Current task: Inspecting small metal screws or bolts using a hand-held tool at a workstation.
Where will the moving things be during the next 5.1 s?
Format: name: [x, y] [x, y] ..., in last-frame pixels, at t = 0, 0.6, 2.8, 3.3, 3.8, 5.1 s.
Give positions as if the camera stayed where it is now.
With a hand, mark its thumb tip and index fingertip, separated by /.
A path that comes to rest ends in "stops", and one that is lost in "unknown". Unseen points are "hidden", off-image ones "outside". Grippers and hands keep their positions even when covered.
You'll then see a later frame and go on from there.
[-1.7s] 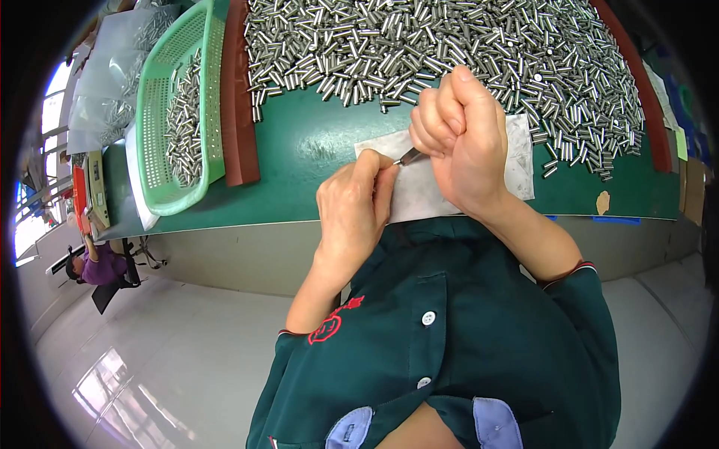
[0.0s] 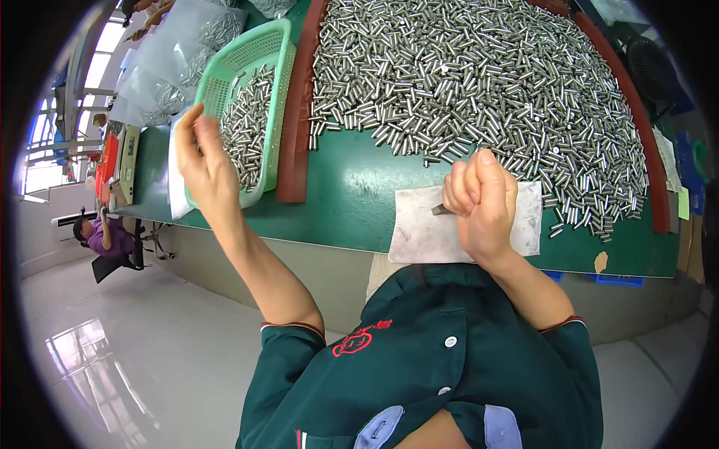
left hand: [204, 117]/[205, 108] [369, 126]/[364, 115] [381, 138]/[372, 142] [377, 149]/[369, 147] [365, 137]/[373, 132] [379, 138]/[378, 133]

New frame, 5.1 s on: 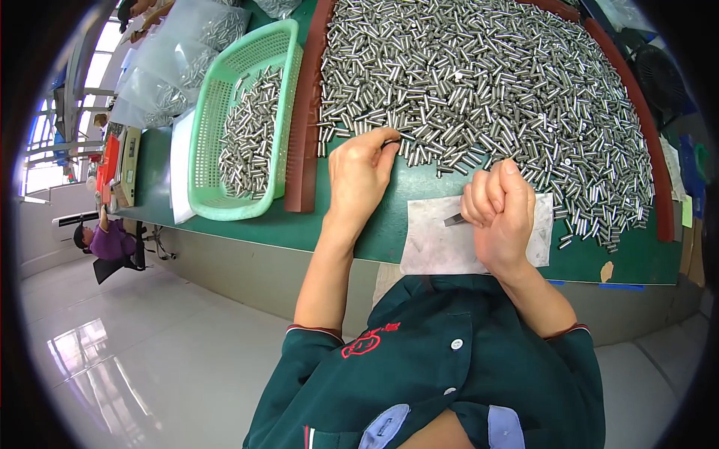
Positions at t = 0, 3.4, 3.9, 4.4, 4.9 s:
left hand: [390, 147]/[388, 142] [392, 148]/[391, 145] [394, 148]/[388, 151] [402, 154]/[394, 153] [376, 140]/[392, 134]

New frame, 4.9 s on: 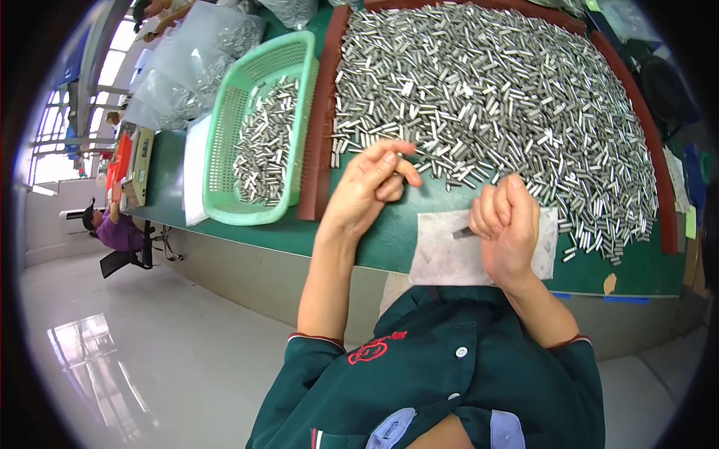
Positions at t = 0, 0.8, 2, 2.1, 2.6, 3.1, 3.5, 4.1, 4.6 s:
flat metal hand tool: [462, 233] hidden hidden hidden [463, 230] [456, 234] [480, 227] [494, 219] [494, 222]
small metal pin: hidden [403, 160] [446, 230] [445, 230] [446, 230] [447, 229] [440, 222] hidden hidden
handful of metal pins: hidden hidden hidden hidden hidden hidden [411, 232] [381, 189] [387, 171]
left hand: [391, 153]/[406, 147] [397, 163]/[405, 154] [437, 236]/[432, 235] [437, 236]/[431, 235] [436, 236]/[432, 235] [436, 235]/[430, 236] [432, 228]/[428, 228] [405, 178]/[408, 188] [412, 158]/[411, 162]

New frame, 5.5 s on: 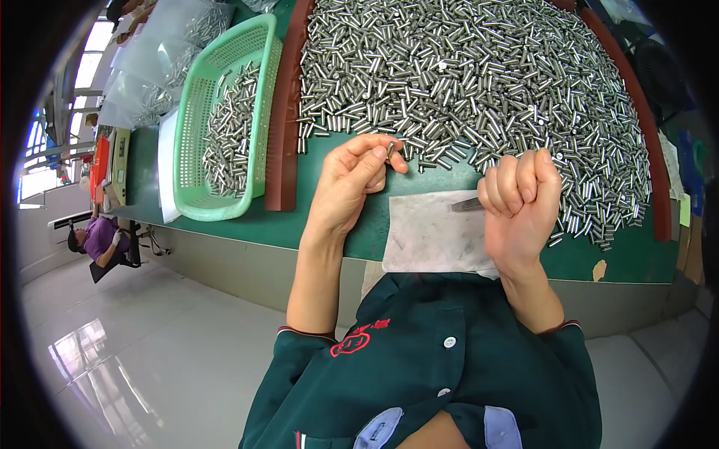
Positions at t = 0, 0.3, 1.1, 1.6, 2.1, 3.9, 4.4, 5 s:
flat metal hand tool: [466, 205] [466, 208] [457, 215] [450, 221] [444, 225] hidden [446, 219] [445, 219]
small metal pin: [390, 152] [403, 168] [432, 221] [432, 221] [432, 217] hidden hidden hidden
small metal pin: hidden hidden hidden hidden hidden [407, 149] [389, 150] [379, 147]
left hand: [382, 148]/[398, 143] [400, 171]/[403, 170] [425, 225]/[416, 227] [424, 226]/[415, 230] [424, 224]/[416, 226] [399, 157]/[395, 152] [379, 148]/[388, 153] [364, 141]/[369, 149]

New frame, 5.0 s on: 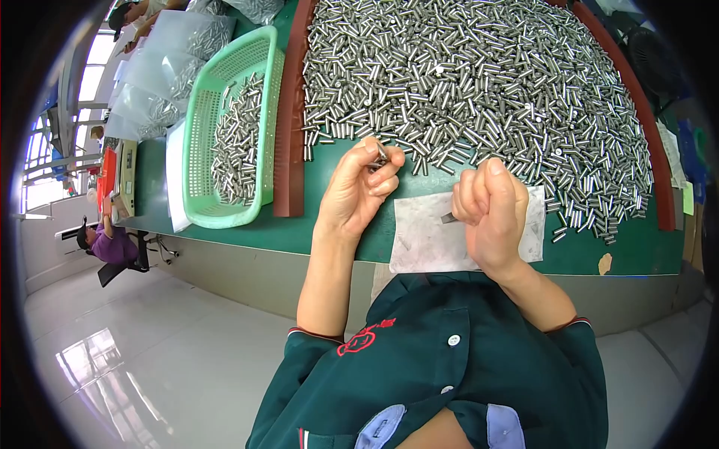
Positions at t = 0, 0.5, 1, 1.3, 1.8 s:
handful of metal pins: [375, 165] [365, 166] [360, 162] hidden hidden
left hand: [368, 146]/[373, 153] [360, 148]/[368, 148] [380, 153]/[381, 149] [388, 160]/[390, 166] [417, 168]/[418, 161]

